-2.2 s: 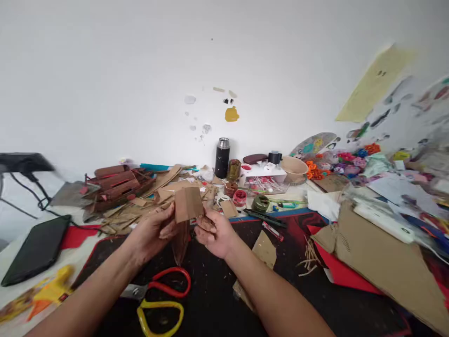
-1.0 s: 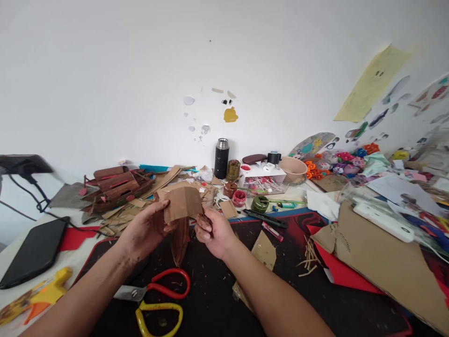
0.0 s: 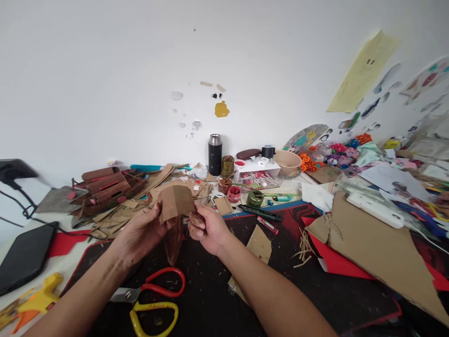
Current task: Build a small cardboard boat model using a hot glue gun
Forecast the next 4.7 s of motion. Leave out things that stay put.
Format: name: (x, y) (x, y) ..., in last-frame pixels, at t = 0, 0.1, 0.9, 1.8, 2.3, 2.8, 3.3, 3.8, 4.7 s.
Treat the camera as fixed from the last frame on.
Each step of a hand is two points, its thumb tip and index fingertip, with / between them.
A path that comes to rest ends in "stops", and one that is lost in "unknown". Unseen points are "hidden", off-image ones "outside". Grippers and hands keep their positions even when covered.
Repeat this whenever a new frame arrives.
folded brown cardboard piece with white label: (176, 201) (176, 201) (177, 204) (172, 223) (167, 206) (178, 206) (176, 208) (171, 215) (179, 211)
left hand: (164, 205)/(165, 195) (163, 206)/(166, 196) (166, 207)/(168, 208) (166, 230)/(177, 201) (152, 200)/(164, 194) (162, 207)/(172, 195) (168, 206)/(164, 197) (158, 209)/(163, 208) (175, 209)/(173, 204)
right hand: (191, 200)/(197, 214) (191, 200)/(198, 215) (186, 205)/(194, 217) (184, 206)/(198, 223) (194, 198)/(195, 206) (187, 206)/(189, 211) (182, 210)/(187, 216) (184, 207)/(189, 213) (187, 207)/(191, 213)

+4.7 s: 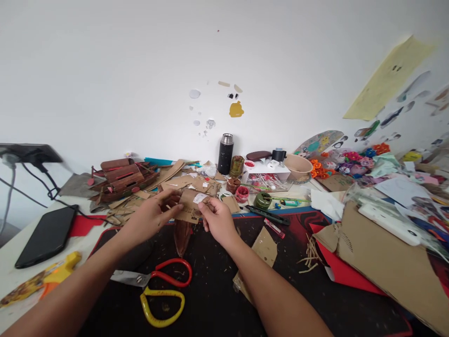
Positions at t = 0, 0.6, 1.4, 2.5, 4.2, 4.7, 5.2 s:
folded brown cardboard piece with white label: (189, 206) (187, 213) (182, 216) (185, 205) (96, 173) (167, 266) (122, 166)
yellow hot glue gun: (53, 274) (53, 274) (53, 274) (53, 274) hidden hidden (159, 219)
left hand: (186, 203)/(184, 198) (186, 209)/(187, 198) (179, 199)/(185, 197) (181, 208)/(187, 189) (63, 178)/(110, 161) (137, 281)/(180, 225) (95, 159)/(122, 147)
right hand: (197, 202)/(200, 209) (196, 203)/(194, 201) (195, 212)/(187, 203) (194, 203)/(193, 205) unknown

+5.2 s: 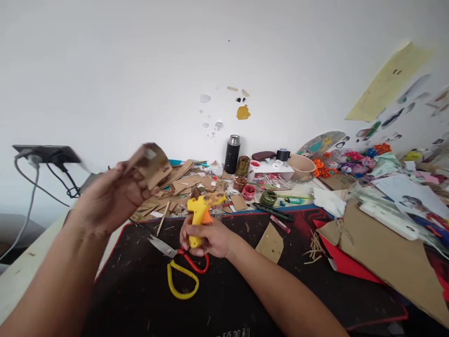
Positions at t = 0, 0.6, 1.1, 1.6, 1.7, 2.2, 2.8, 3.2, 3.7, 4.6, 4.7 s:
folded brown cardboard piece with white label: (149, 166) (212, 214) (217, 216) (201, 195) (193, 193) (171, 189) (155, 204) (158, 208) (174, 244) stops
yellow hot glue gun: (201, 208) (199, 266) (195, 269) (192, 270) (193, 267) (194, 221) (182, 208) (189, 206) (195, 205) (196, 203) (196, 201)
brown cardboard boat hull: (194, 195) (204, 200) (206, 197) (212, 199) (210, 197) (206, 194) stops
left hand: (131, 160)/(148, 149) (206, 206)/(217, 204) (215, 209)/(221, 207) (197, 192)/(202, 187) (187, 184)/(194, 178) (161, 180)/(174, 180) (138, 192)/(160, 194) (148, 203)/(163, 193) (178, 229)/(176, 226) (180, 231)/(182, 231) (179, 229)/(183, 228)
right hand: (187, 230)/(188, 234) outside/(166, 325) outside/(167, 328) outside/(166, 325) outside/(165, 323) (165, 248)/(173, 254) (167, 223)/(174, 229) (177, 216)/(183, 228) (176, 220)/(180, 226) (183, 213)/(181, 225) (183, 212)/(181, 226)

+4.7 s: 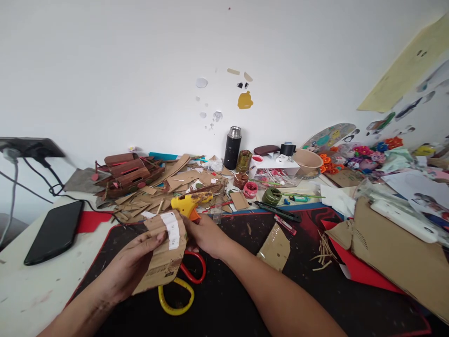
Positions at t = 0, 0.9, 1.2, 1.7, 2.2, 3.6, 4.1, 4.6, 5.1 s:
folded brown cardboard piece with white label: (163, 251) (162, 261) (160, 264) (157, 262) (142, 228) (139, 209) (143, 211) (145, 212) (149, 213)
yellow hot glue gun: (187, 204) (161, 208) (166, 211) (176, 209) (196, 198) (177, 216) (176, 220) (176, 223) (174, 228)
left hand: (169, 235)/(175, 232) (169, 246)/(168, 241) (168, 243)/(169, 240) (168, 245)/(170, 224) (153, 216)/(140, 211) (123, 219)/(135, 209) (132, 216)/(141, 212) (130, 220)/(142, 215) (137, 219)/(144, 215)
right hand: (174, 214)/(174, 229) (174, 215)/(171, 207) (170, 220)/(170, 213) (167, 222)/(169, 216) (191, 199)/(186, 203) (173, 227)/(179, 239) (167, 231)/(168, 241) (163, 232)/(170, 244) (159, 238)/(173, 252)

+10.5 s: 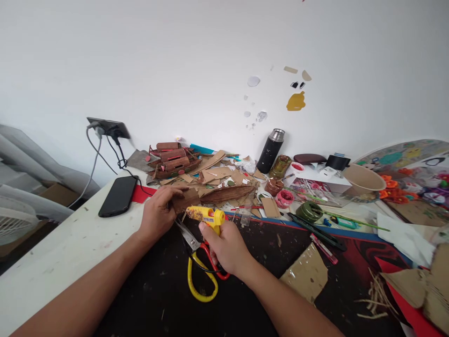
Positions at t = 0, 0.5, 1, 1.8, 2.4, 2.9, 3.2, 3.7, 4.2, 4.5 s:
yellow hot glue gun: (209, 216) (212, 213) (214, 211) (211, 214) (213, 212) stops
right hand: (197, 224)/(209, 245) (201, 220)/(212, 238) (202, 218)/(213, 235) (201, 222)/(212, 240) (201, 219)/(213, 237) (201, 219)/(212, 236) (202, 217)/(213, 234) stops

